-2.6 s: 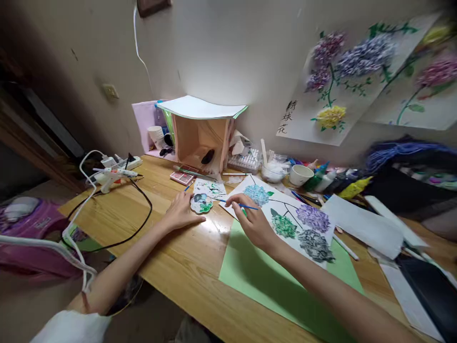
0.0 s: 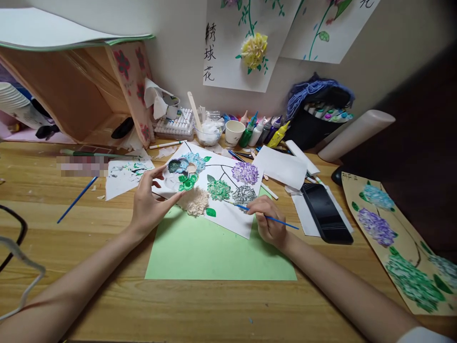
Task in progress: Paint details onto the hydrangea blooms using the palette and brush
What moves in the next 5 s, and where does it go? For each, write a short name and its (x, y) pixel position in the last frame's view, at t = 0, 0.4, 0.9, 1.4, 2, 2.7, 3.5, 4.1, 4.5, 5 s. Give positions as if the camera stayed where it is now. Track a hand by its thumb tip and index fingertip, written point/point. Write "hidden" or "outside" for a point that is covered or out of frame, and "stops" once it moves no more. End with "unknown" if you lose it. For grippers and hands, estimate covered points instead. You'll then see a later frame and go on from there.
small white paint palette with green and dark paint: (181, 175) (184, 177) (184, 178) (184, 177) (184, 177) (184, 177) (183, 177) (183, 176) (183, 176) (199, 189)
thin blue paintbrush: (263, 214) (257, 213) (258, 215) (257, 215) (266, 216) (258, 209) (261, 208) (269, 216) (268, 214) (240, 215)
left hand: (184, 191)/(167, 166) (185, 193)/(170, 168) (186, 193)/(170, 168) (186, 193)/(171, 167) (186, 193)/(170, 167) (186, 194)/(170, 168) (185, 193)/(169, 167) (185, 192)/(169, 166) (186, 193)/(170, 167) (197, 202)/(190, 177)
right hand: (258, 213)/(247, 215) (252, 212)/(243, 215) (253, 214)/(244, 216) (253, 213)/(244, 217) (263, 213)/(253, 219) (255, 207)/(245, 210) (259, 205)/(250, 212) (264, 213)/(254, 218) (263, 211)/(254, 216) (240, 218)/(225, 208)

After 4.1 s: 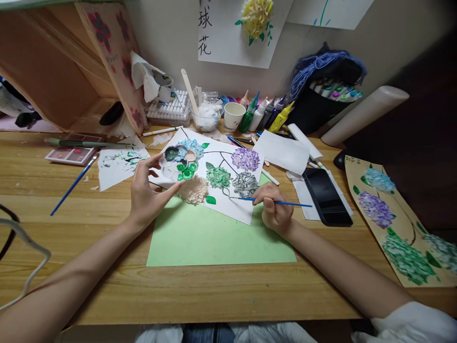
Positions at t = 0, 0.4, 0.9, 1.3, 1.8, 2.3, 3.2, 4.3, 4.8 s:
small white paint palette with green and dark paint: (179, 164) (180, 164) (197, 176) (200, 178) (177, 162) (179, 163) (178, 162) (185, 166) (200, 176)
thin blue paintbrush: (271, 202) (269, 199) (241, 202) (233, 196) (267, 202) (262, 200) (264, 198) (268, 201) (232, 200)
left hand: (182, 181)/(163, 153) (183, 182)/(164, 154) (196, 191)/(186, 164) (199, 193)/(191, 166) (180, 179)/(160, 152) (181, 181)/(162, 152) (181, 180)/(161, 151) (186, 182)/(169, 154) (198, 191)/(189, 165)
right hand: (265, 199)/(255, 205) (264, 197)/(254, 203) (240, 204)/(225, 195) (236, 204)/(221, 194) (261, 198)/(254, 204) (258, 198)/(251, 204) (259, 195)/(252, 203) (263, 199)/(248, 196) (234, 205)/(218, 196)

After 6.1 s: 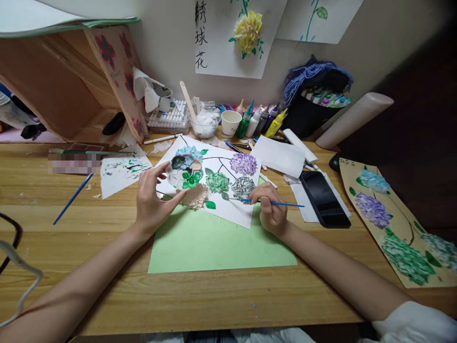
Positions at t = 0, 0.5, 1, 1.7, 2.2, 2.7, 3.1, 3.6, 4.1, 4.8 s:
right hand: (262, 197)/(252, 204) (261, 197)/(251, 205) (260, 195)/(251, 204) (261, 198)/(250, 206) (260, 199)/(250, 207) (260, 199)/(249, 203) (253, 198)/(243, 204) (252, 198)/(243, 204) (260, 198)/(250, 205) (258, 200)/(248, 207)

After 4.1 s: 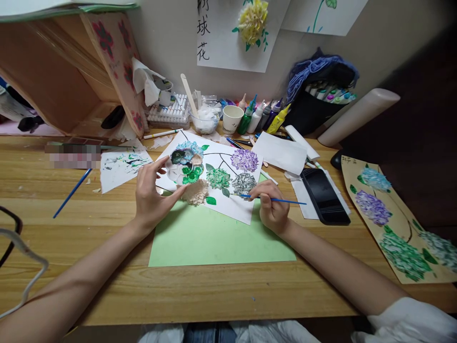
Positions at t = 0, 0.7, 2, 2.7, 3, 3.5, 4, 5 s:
small white paint palette with green and dark paint: (185, 167) (185, 167) (185, 167) (184, 167) (184, 167) (185, 167) (182, 166) (168, 163)
thin blue paintbrush: (268, 199) (264, 199) (261, 195) (261, 196) (265, 199) (267, 201) (263, 199) (271, 190)
left hand: (187, 184)/(170, 156) (186, 183)/(170, 157) (186, 184)/(170, 157) (187, 184)/(170, 156) (186, 184)/(170, 156) (186, 183)/(169, 157) (183, 183)/(165, 157) (172, 180)/(149, 152)
right hand: (261, 194)/(250, 201) (259, 196)/(249, 203) (254, 192)/(246, 198) (255, 193)/(246, 201) (260, 196)/(249, 204) (262, 197)/(251, 204) (260, 196)/(251, 204) (266, 192)/(249, 184)

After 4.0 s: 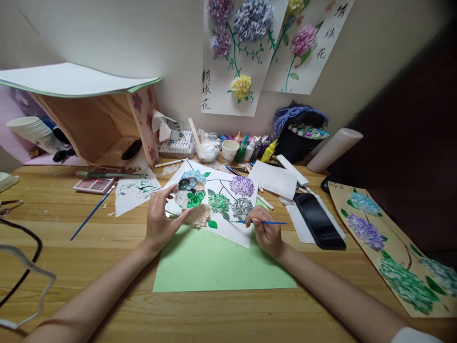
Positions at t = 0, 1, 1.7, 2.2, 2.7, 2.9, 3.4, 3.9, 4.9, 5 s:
small white paint palette with green and dark paint: (189, 192) (178, 190) (194, 205) (193, 208) (190, 204) (190, 203) (190, 204) (191, 204) (221, 203) (223, 201)
thin blue paintbrush: (258, 222) (262, 214) (247, 197) (230, 206) (236, 212) (251, 209) (244, 216) (245, 213) (301, 226) (294, 234)
left hand: (189, 207)/(176, 185) (181, 204)/(164, 182) (195, 220)/(182, 195) (197, 223)/(184, 196) (194, 219)/(180, 194) (193, 218)/(180, 193) (193, 219)/(179, 194) (194, 218)/(180, 193) (221, 216)/(213, 192) (222, 214)/(213, 191)
right hand: (256, 219)/(249, 227) (259, 215)/(244, 209) (250, 190)/(237, 200) (231, 204)/(220, 211) (233, 211)/(222, 218) (246, 207)/(233, 214) (236, 213)/(227, 223) (238, 213)/(229, 220) (291, 218)/(283, 226) (284, 228)/(278, 234)

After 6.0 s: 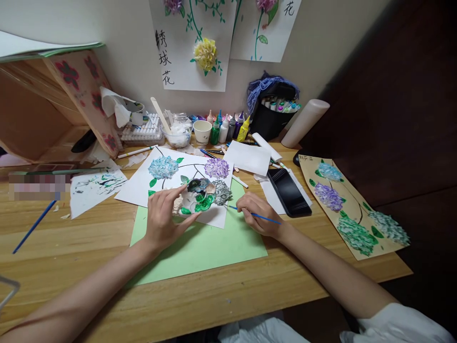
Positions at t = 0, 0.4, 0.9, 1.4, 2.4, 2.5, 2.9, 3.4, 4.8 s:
thin blue paintbrush: (253, 214) (255, 218) (255, 216) (253, 210) (259, 208) (259, 205) (271, 203) (250, 215) (256, 210)
right hand: (243, 209)/(239, 216) (243, 213)/(240, 221) (247, 211)/(244, 221) (243, 205)/(240, 213) (249, 202)/(246, 214) (250, 200)/(246, 211) (266, 200)/(250, 206) (239, 218)/(224, 215) (246, 209)/(240, 217)

